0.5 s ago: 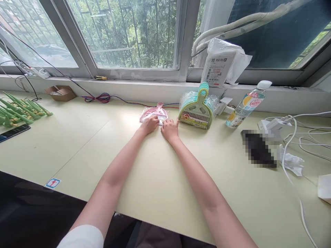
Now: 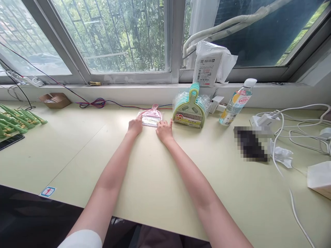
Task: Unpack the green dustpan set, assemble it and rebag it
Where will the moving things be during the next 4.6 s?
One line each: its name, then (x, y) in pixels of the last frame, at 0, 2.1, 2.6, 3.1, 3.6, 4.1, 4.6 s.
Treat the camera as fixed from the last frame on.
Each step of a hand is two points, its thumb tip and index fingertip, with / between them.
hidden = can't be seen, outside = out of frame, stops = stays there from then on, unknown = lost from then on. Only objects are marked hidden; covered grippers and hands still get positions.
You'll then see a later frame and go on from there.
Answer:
left hand: (140, 122)/(142, 116) (151, 123)/(155, 119) (149, 121)/(152, 121) (149, 123)/(152, 125) (160, 131)/(164, 129) (161, 132)/(165, 133) (162, 131)/(166, 132)

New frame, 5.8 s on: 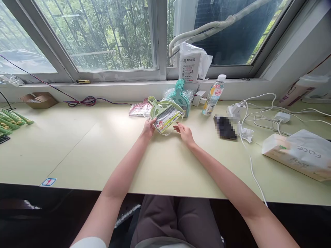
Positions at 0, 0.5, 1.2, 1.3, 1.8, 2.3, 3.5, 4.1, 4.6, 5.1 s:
green dustpan: (167, 114) (174, 117) (171, 127) (169, 135) (182, 118) (169, 129) (164, 139) (164, 139) (170, 142) (184, 151)
green hand brush with grey bristles: (165, 113) (173, 117) (170, 125) (167, 133) (181, 117) (168, 128) (210, 133) (196, 145) (197, 143) (189, 150)
yellow-green printed label card: (170, 120) (179, 126) (183, 127) (180, 132) (191, 121) (199, 126) stops
clear plastic bag: (167, 116) (173, 119) (162, 122) (158, 127) (134, 127) (124, 129) stops
left hand: (157, 119)/(155, 115) (162, 122)/(167, 121) (141, 110)/(151, 113) (148, 114)/(153, 116) (124, 113)/(113, 108) (161, 120)/(164, 122) (160, 123)/(159, 130) (155, 122)/(152, 129) (163, 129)/(154, 132) (173, 134)/(170, 134)
right hand: (178, 124)/(174, 125) (180, 123)/(184, 117) (181, 123)/(182, 119) (177, 127)/(177, 122) (192, 118)/(193, 116) (195, 122)/(197, 120) (203, 114)/(201, 125) (191, 136)/(197, 137) (190, 132)/(193, 132) (183, 140)/(187, 140)

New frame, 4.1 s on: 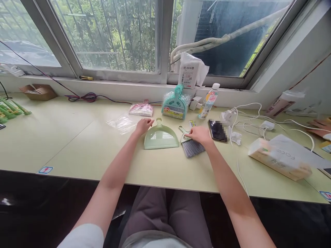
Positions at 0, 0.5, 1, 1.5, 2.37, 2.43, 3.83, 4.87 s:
green dustpan: (161, 137) (166, 140) (179, 148) (181, 146) (179, 145) (179, 145) (171, 120) (176, 120)
green hand brush with grey bristles: (190, 143) (191, 141) (184, 147) (181, 146) (180, 146) (180, 146) (171, 121) (175, 119)
yellow-green printed label card: (193, 125) (193, 125) (193, 125) (193, 125) (193, 125) (193, 125) (195, 117) (177, 125)
left hand: (154, 120)/(151, 127) (161, 127)/(152, 129) (170, 133)/(167, 133) (170, 131)/(174, 130) (169, 133)/(171, 134) (169, 134)/(172, 134) (167, 122)/(166, 119) (167, 122)/(170, 120)
right hand: (186, 135)/(192, 137) (186, 132)/(188, 132) (179, 138)/(183, 138) (176, 137)/(180, 138) (174, 137)/(177, 137) (174, 137)/(177, 137) (197, 117)/(196, 114) (179, 125)/(180, 124)

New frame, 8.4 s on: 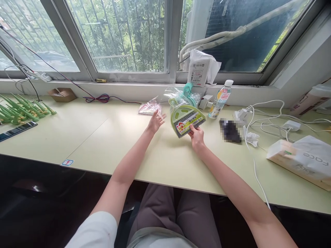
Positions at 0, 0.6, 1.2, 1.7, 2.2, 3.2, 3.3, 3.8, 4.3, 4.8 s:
green dustpan: (186, 118) (187, 116) (185, 114) (186, 116) (182, 118) (189, 114) (189, 115) (191, 113) stops
green hand brush with grey bristles: (186, 118) (187, 116) (185, 115) (186, 117) (182, 118) (188, 114) (189, 115) (191, 114) stops
yellow-green printed label card: (188, 123) (189, 120) (187, 121) (190, 122) (187, 123) (195, 121) (195, 121) (194, 118) (191, 117) (194, 117)
clear plastic bag: (179, 101) (180, 102) (180, 100) (178, 107) (178, 106) (179, 109) (179, 110) (182, 109) (184, 110) (188, 111)
left hand: (161, 110)/(159, 108) (175, 120)/(177, 118) (174, 120)/(178, 121) (180, 120)/(185, 121) (174, 116)/(179, 115) (186, 125)/(186, 121) (185, 125)/(185, 120) (187, 127)/(188, 121) (186, 126)/(187, 119) (186, 124)/(189, 118)
right hand: (190, 124)/(190, 124) (191, 122)/(191, 121) (188, 122)/(193, 119) (190, 123)/(197, 123) (189, 122)/(193, 118) (197, 122)/(199, 122) (195, 123)/(198, 121) (193, 121)/(201, 119) (193, 119)/(199, 115) (196, 119)/(201, 117)

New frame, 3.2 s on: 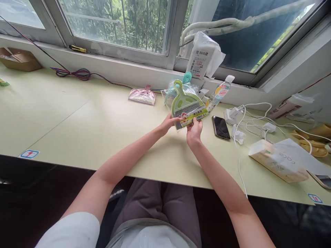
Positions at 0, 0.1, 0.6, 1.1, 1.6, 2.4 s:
clear plastic bag: (180, 101) (181, 101) (184, 100) (186, 101) (190, 104) (186, 107)
right hand: (194, 117)/(196, 116) (192, 117)/(195, 116) (191, 115)/(198, 114) (191, 113)/(197, 109) (194, 113)/(199, 111) (189, 115)/(193, 114)

